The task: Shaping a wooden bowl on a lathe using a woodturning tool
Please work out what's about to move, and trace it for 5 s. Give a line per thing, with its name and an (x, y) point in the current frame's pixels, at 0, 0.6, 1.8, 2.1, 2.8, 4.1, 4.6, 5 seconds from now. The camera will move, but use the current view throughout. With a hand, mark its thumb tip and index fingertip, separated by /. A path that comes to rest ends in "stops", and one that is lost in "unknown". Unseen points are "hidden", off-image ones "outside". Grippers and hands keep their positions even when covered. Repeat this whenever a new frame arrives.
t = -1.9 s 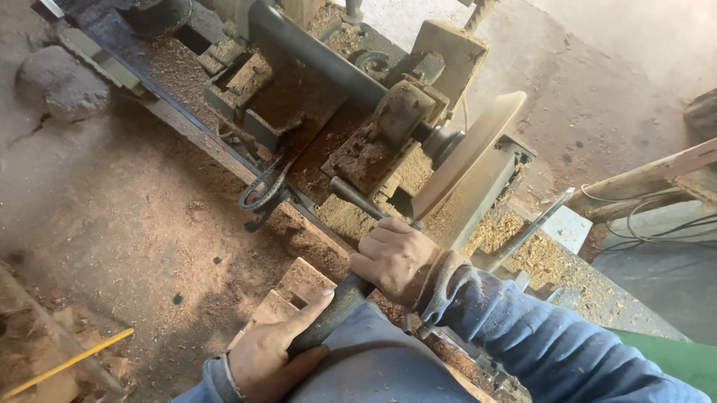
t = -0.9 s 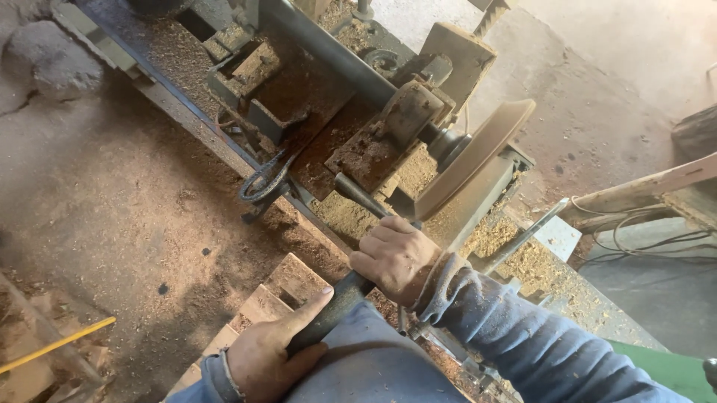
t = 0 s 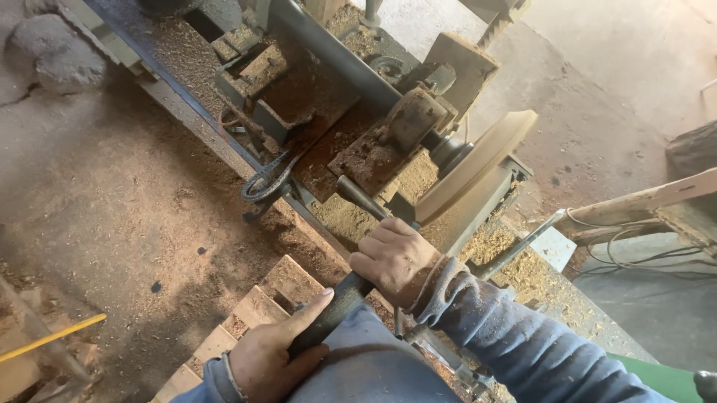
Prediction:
right hand: (353, 245)/(369, 270) (358, 247)/(370, 271) (363, 248)/(371, 270) (362, 249)/(372, 270) (362, 248)/(372, 267) (401, 238)/(403, 241) (410, 234)/(402, 247) (392, 233)/(395, 243)

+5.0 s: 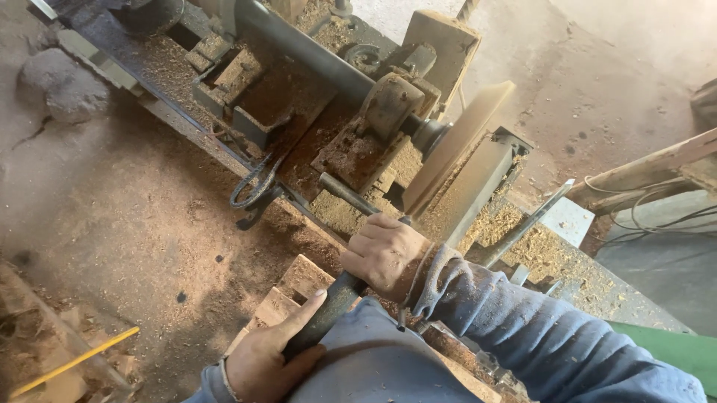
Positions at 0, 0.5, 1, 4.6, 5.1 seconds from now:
dark-handled woodturning tool: (341, 294) (338, 294) (339, 292) (290, 315) (294, 325)
right hand: (378, 227)/(380, 237) (349, 248)/(355, 264) (352, 245)/(353, 259) (274, 306)/(289, 272) (260, 329)/(255, 304)

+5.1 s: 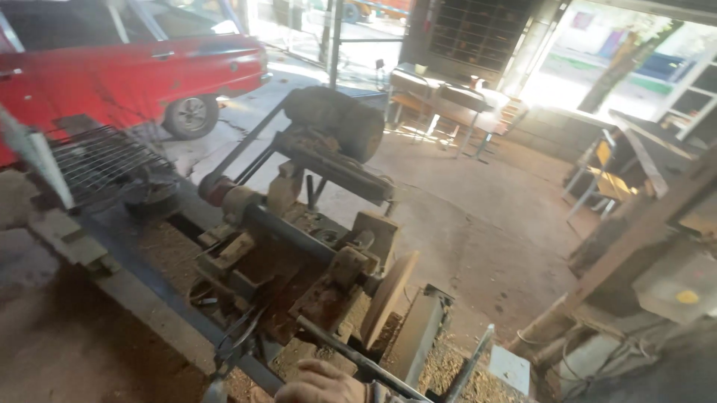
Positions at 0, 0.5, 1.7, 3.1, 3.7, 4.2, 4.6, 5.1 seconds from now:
right hand: outside/(271, 401) outside/(284, 402) (327, 374)/(334, 388) (317, 376)/(335, 389) (323, 375)/(332, 391) (323, 376)/(335, 393) (320, 377)/(330, 393) (326, 379)/(332, 394)

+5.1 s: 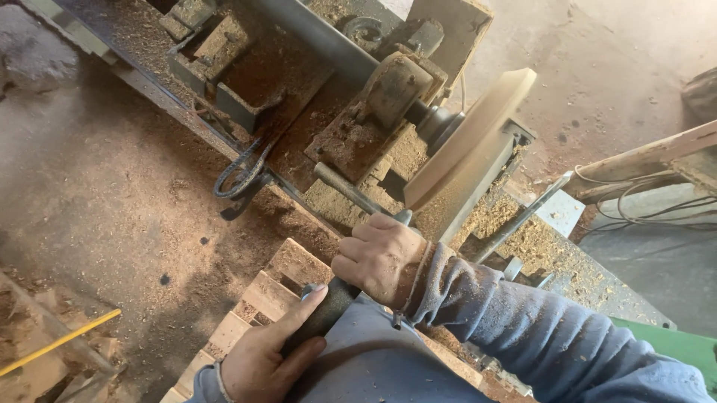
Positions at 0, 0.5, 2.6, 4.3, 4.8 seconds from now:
right hand: (349, 251)/(356, 270) (344, 247)/(356, 268) (351, 243)/(354, 268) (375, 226)/(374, 258) (343, 241)/(352, 266)

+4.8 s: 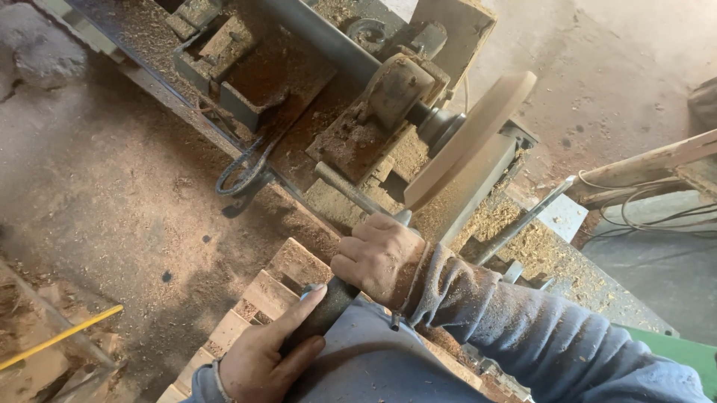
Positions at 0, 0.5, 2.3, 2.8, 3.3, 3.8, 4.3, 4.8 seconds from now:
dark-handled woodturning tool: (337, 293) (338, 291) (335, 294) (333, 298) (350, 343) (444, 384) (555, 343) (551, 308)
left hand: (318, 346)/(319, 291) (317, 344)/(320, 288) (297, 322)/(316, 289) (304, 290)/(302, 291) (310, 326)/(282, 324) (339, 396)/(369, 346) outside/(406, 380) outside/(495, 392)
right hand: (343, 239)/(351, 264) (338, 236)/(354, 264) (395, 239)/(412, 251) (330, 278)/(348, 287) (366, 346)/(354, 336) outside (528, 358)/(526, 368) (544, 374)/(549, 366)

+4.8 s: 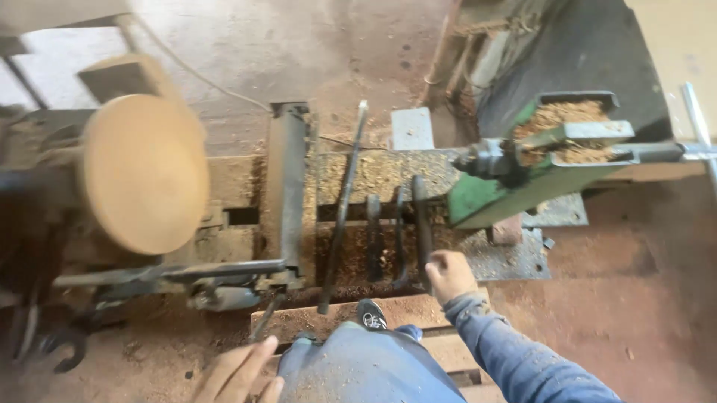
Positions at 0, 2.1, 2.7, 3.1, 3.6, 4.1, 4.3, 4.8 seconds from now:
round wooden bowl blank: (146, 174) (146, 174) (148, 177) (144, 176) (169, 171) (165, 173) (162, 175) (158, 174)
left hand: (277, 376)/(272, 342) (208, 348)/(196, 319) outside/(43, 384) outside/(29, 391) outside/(38, 390) (50, 399)/(55, 380) (57, 392)/(62, 373) (54, 387)/(61, 368)
right hand: (429, 266)/(433, 256) (342, 336)/(338, 334) (46, 189)/(92, 156) (39, 187)/(77, 190) (88, 186)/(114, 158) (85, 187)/(111, 166) (75, 189)/(117, 162) (89, 191)/(119, 166)

